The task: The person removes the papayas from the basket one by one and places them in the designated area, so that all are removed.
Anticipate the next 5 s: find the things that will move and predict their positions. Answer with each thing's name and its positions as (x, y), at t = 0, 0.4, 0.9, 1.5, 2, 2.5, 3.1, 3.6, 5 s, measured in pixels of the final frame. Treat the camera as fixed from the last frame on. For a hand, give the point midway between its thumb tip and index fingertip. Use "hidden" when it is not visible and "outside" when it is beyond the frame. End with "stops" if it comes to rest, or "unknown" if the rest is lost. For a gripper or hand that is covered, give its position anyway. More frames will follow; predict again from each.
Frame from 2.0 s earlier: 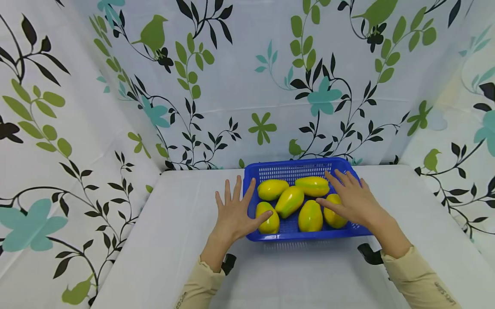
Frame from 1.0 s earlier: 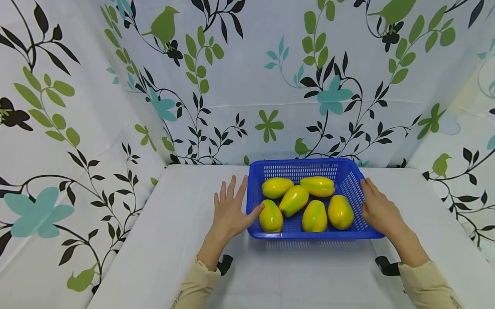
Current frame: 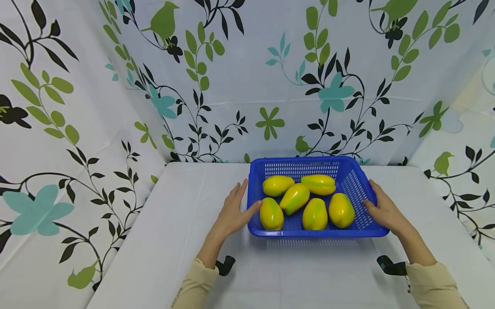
blue plastic basket: (313, 197) (319, 198) (321, 199) stops
yellow papaya: (278, 185) (278, 185) (278, 185) (278, 185) (285, 184) (287, 183) (290, 187) (291, 183) (231, 164)
left hand: (249, 190) (249, 189) (263, 181) (288, 178) (288, 182) (291, 185) (290, 187) (290, 183) (228, 165)

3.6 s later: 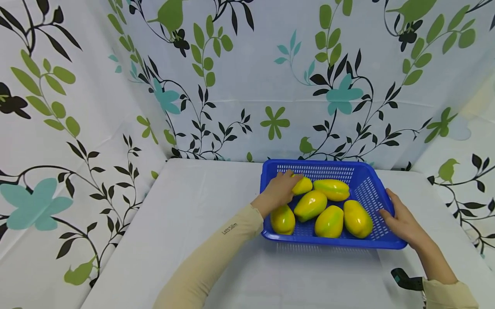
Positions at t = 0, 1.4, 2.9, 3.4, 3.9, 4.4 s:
yellow papaya: (299, 185) (236, 164) (222, 182) stops
left hand: (294, 184) (232, 164) (255, 165) (276, 178) (289, 200) (293, 210)

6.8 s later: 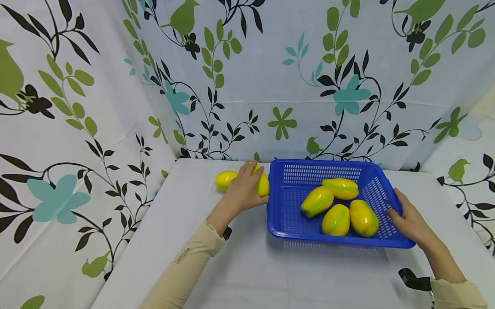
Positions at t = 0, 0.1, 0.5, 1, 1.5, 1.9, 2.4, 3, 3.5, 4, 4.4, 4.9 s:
yellow papaya: (260, 181) (257, 184) (254, 192) (259, 206) (259, 206) (256, 203) stops
left hand: (262, 182) (259, 184) (256, 192) (261, 205) (261, 203) (259, 189) (268, 177) (307, 181) (317, 189) (327, 192) (327, 197) (328, 203)

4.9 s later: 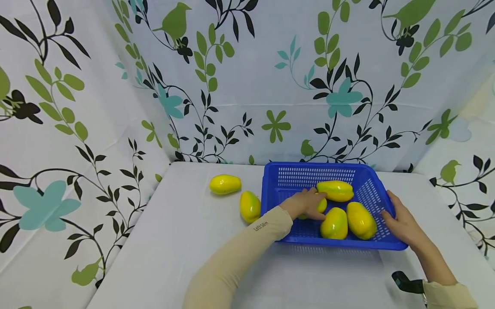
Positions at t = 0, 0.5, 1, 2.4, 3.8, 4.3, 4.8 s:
yellow papaya: (314, 205) (315, 204) (314, 198) (243, 187) (223, 212) stops
left hand: (322, 205) (322, 206) (321, 198) (250, 183) (234, 198) (244, 183) (271, 175)

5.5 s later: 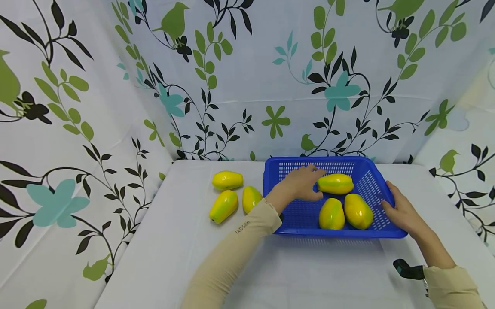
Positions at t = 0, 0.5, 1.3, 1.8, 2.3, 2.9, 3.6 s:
yellow papaya: (332, 215) (332, 215) (332, 216) (332, 216) (327, 205) (310, 183) (280, 162)
left hand: (319, 183) (334, 199) (342, 215) (343, 217) (335, 208) (316, 186) (285, 161)

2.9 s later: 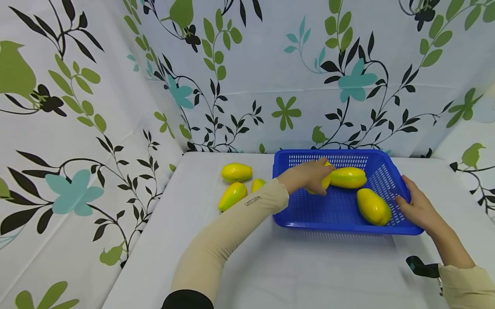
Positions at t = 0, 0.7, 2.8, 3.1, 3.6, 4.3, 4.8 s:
yellow papaya: (321, 177) (290, 155) (266, 167) stops
left hand: (326, 181) (295, 155) (268, 167) (265, 161) (270, 141) (302, 141) (335, 157)

